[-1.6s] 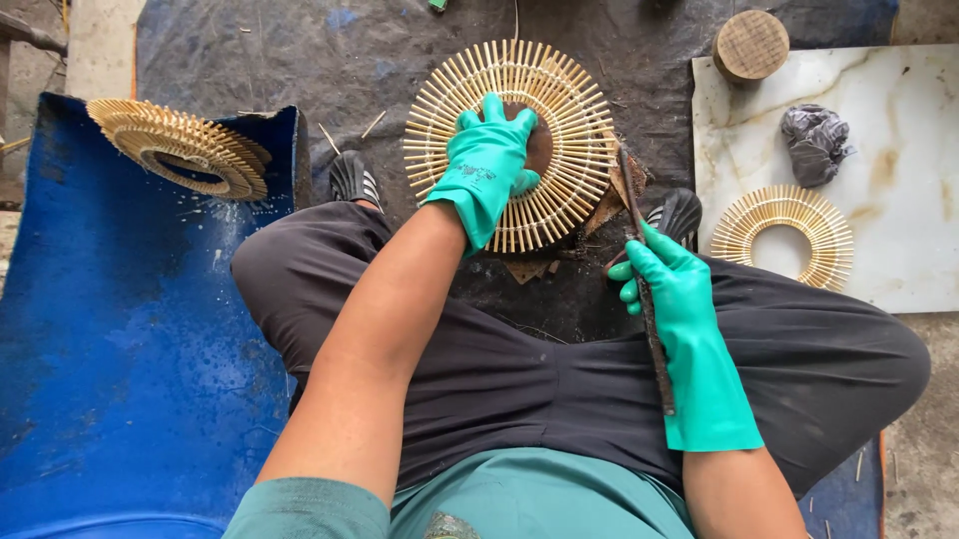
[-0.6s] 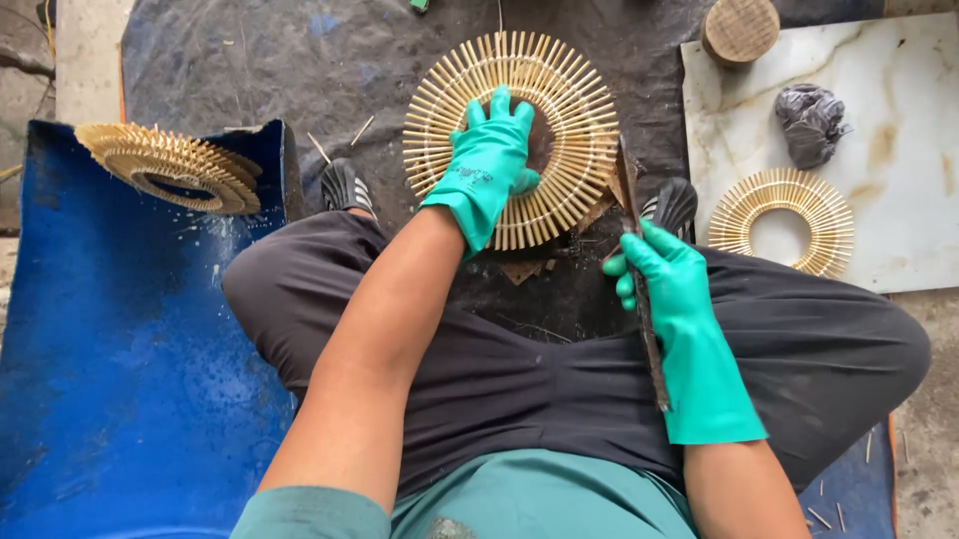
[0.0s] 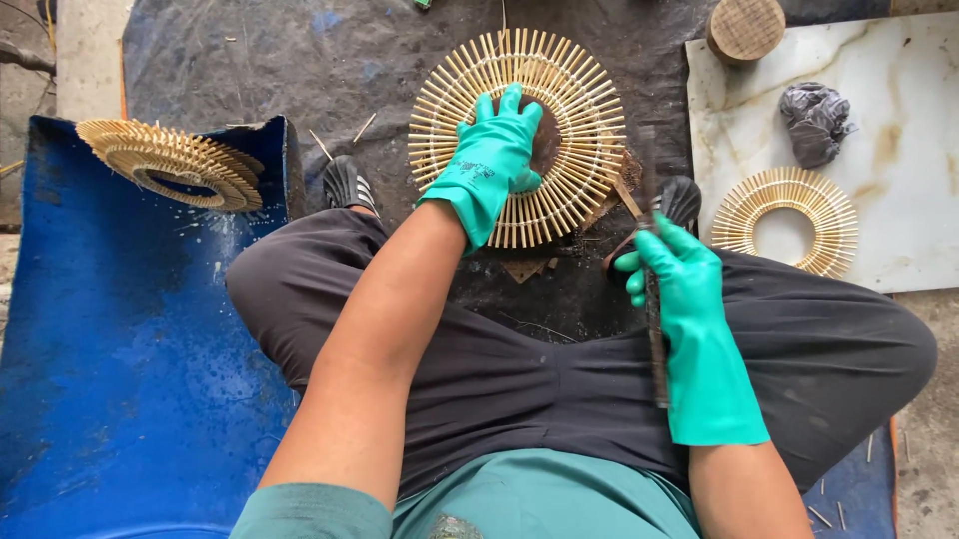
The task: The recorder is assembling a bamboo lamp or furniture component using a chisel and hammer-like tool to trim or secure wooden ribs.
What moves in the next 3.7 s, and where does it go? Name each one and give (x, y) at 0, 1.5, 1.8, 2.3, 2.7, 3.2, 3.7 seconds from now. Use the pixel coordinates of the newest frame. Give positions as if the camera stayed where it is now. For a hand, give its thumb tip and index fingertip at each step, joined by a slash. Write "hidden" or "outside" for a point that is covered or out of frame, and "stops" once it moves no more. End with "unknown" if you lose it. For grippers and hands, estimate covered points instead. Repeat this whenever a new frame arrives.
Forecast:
woven bamboo spoked ring: (517, 138) (531, 149) (527, 146) (527, 143) (525, 146) (536, 145) (542, 139)
long dark metal blade tool: (653, 284) (656, 279) (667, 283) (665, 276) (665, 275) (645, 275) (728, 30)
left hand: (529, 192)/(536, 109) (516, 201)/(556, 150) (517, 194)/(553, 147) (509, 195)/(550, 148) (509, 195)/(549, 150) (537, 192)/(531, 119) (465, 163)/(444, 149)
right hand: (640, 238)/(636, 224) (647, 236)/(646, 219) (653, 246)/(653, 226) (650, 246)/(652, 224) (648, 242)/(650, 221) (641, 233)/(635, 225) (669, 47)/(695, 23)

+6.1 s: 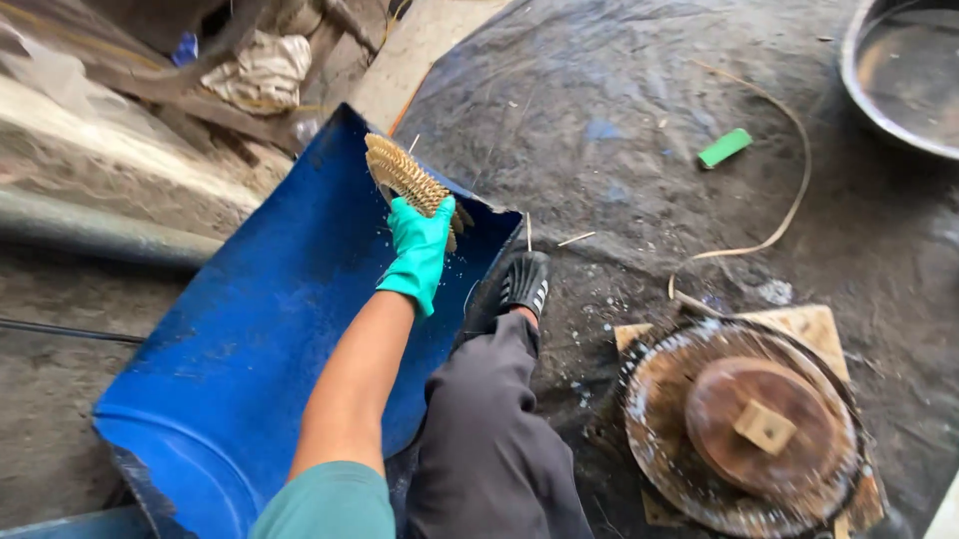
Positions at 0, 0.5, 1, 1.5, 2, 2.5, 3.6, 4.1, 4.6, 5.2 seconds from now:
woven bamboo spoked ring: hidden (404, 214) (380, 261) (634, 271) (843, 402) (908, 387) (954, 457) (932, 412) (930, 424) (950, 467)
long dark metal blade tool: hidden hidden hidden (850, 498) outside outside outside outside outside outside
left hand: (452, 202)/(409, 197) (418, 221)/(406, 218) (332, 304)/(330, 291) (490, 308)/(491, 281) (686, 402)/(691, 363) (728, 395)/(738, 366) (770, 428)/(791, 397) (754, 407)/(760, 370) (753, 412)/(760, 375) (783, 445)/(792, 413)

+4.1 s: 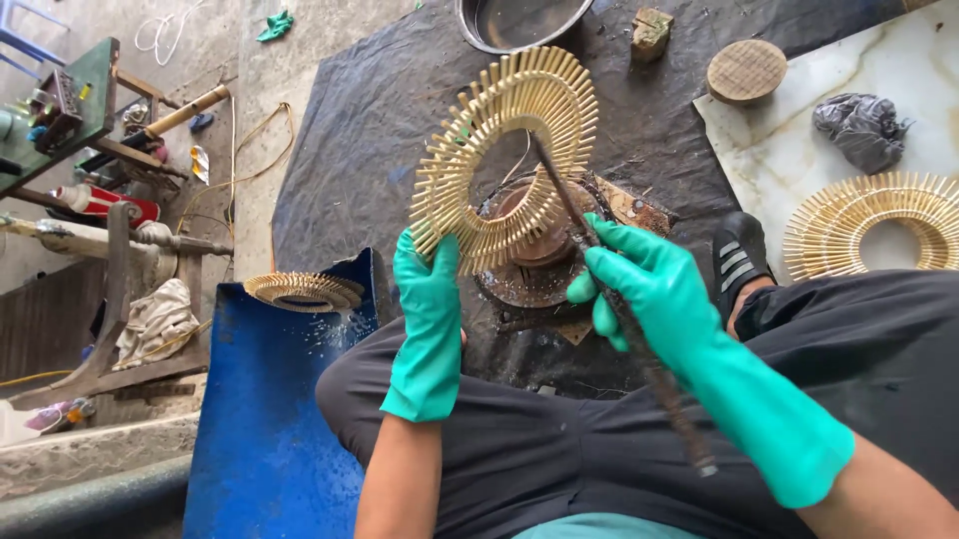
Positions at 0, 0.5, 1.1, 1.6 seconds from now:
woven bamboo spoked ring: (505, 160) (514, 166) (520, 173) (511, 157)
long dark metal blade tool: (617, 302) (645, 339) (635, 323) (650, 350)
right hand: (591, 258)/(578, 232) (576, 288)/(557, 270) (593, 273)/(568, 250) (586, 281)/(568, 250)

